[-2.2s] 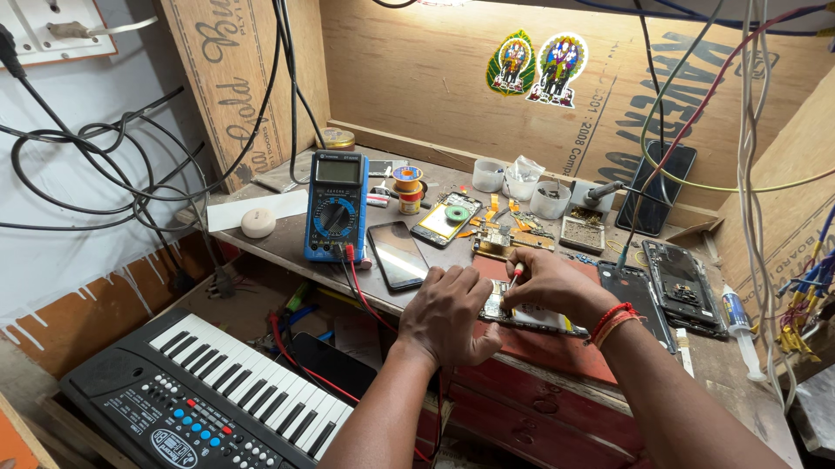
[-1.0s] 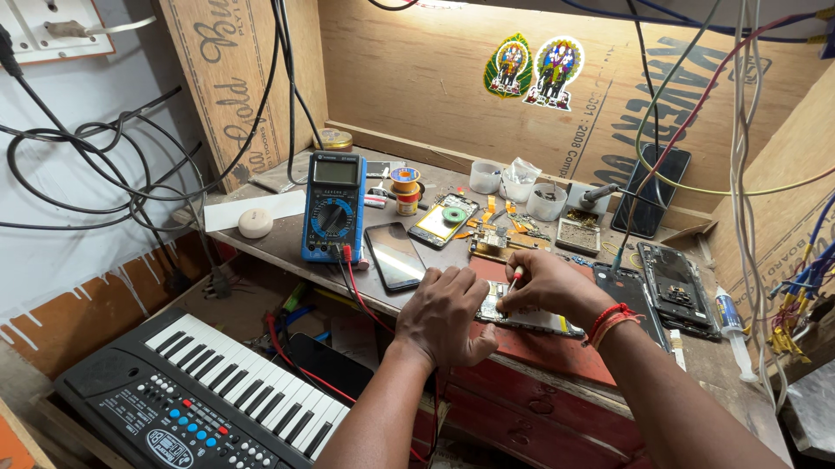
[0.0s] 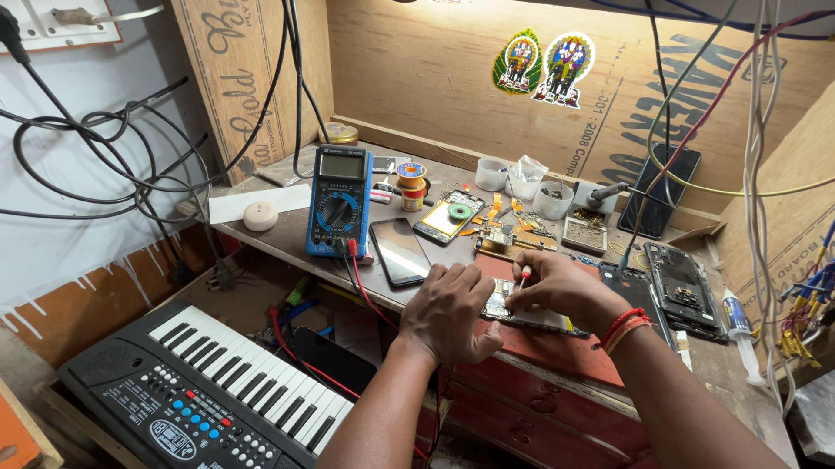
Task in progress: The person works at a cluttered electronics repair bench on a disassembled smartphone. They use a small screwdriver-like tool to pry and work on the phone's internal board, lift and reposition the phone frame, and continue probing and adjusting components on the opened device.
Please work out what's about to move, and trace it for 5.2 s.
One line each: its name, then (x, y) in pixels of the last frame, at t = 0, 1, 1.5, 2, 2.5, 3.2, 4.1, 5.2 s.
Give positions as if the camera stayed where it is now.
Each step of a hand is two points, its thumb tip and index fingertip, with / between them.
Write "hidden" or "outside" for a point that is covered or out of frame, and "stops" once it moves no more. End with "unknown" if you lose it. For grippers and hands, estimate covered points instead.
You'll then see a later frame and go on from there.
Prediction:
small red and cream screwdriver: (524, 275) (525, 273) (520, 272) (515, 273) (551, 269) (534, 273) stops
right hand: (507, 303)/(520, 284) (508, 302)/(523, 282) (508, 305)/(519, 282) (508, 304)/(515, 283) (521, 287)/(533, 273) (509, 300)/(525, 279) stops

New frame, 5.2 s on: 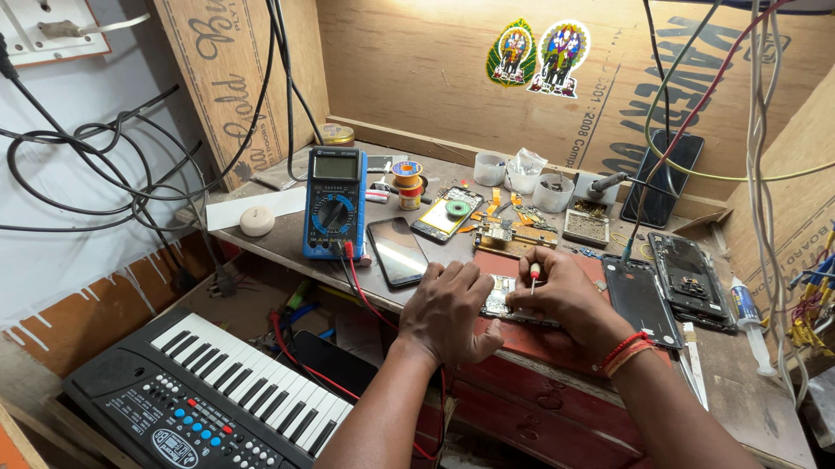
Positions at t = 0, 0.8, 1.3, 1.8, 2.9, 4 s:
small red and cream screwdriver: (535, 274) (526, 274) (532, 274) (546, 269) (568, 271) (564, 272)
left hand: (489, 325)/(477, 296) (491, 324)/(478, 294) (492, 326)/(500, 298) stops
right hand: (507, 299)/(526, 281) (506, 301)/(519, 282) (507, 296)/(523, 280) (522, 281)/(536, 270) (536, 280)/(555, 270) (532, 281)/(551, 270)

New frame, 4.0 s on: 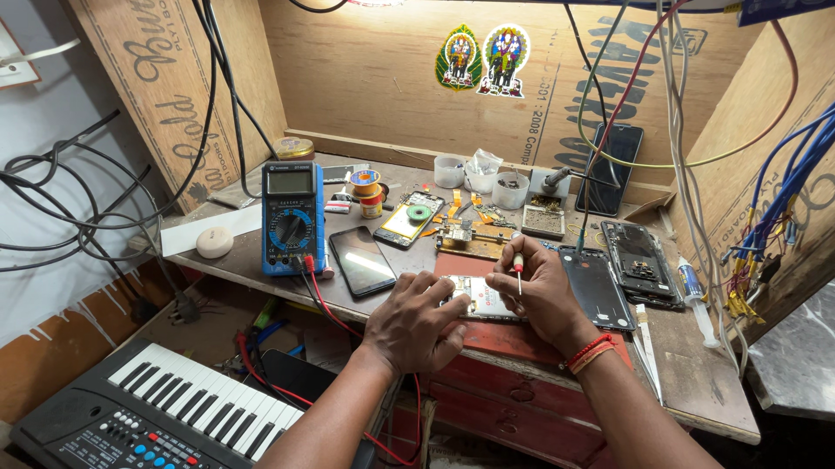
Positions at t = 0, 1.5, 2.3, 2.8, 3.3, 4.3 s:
small red and cream screwdriver: (518, 266) (513, 267) (512, 268) (512, 267) (513, 268) (547, 261)
right hand: (488, 277)/(506, 265) (485, 279)/(502, 267) (484, 280)/(502, 267) (485, 278)/(502, 266) (485, 279)/(502, 266) (524, 251)/(529, 255)

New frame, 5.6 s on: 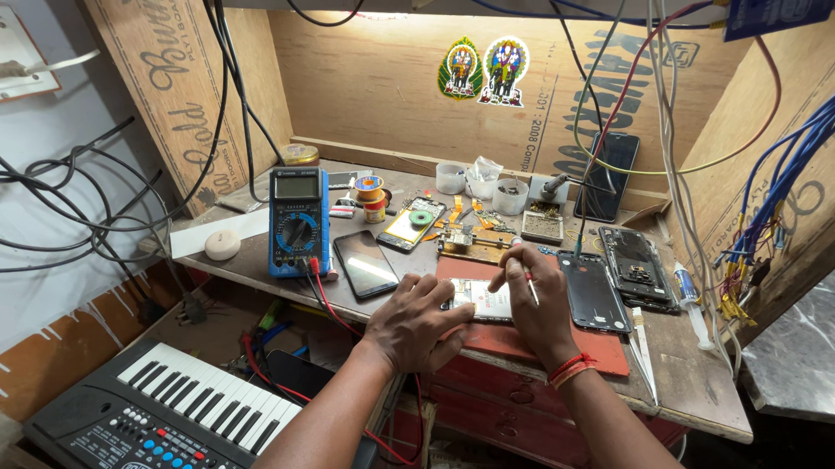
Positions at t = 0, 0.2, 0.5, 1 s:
left hand: (462, 336)/(467, 311) (463, 336)/(465, 308) (461, 337)/(459, 295) (467, 338)/(469, 278)
right hand: (515, 260)/(503, 265) (513, 260)/(503, 264) (507, 259)/(503, 263) (501, 260)/(514, 252)

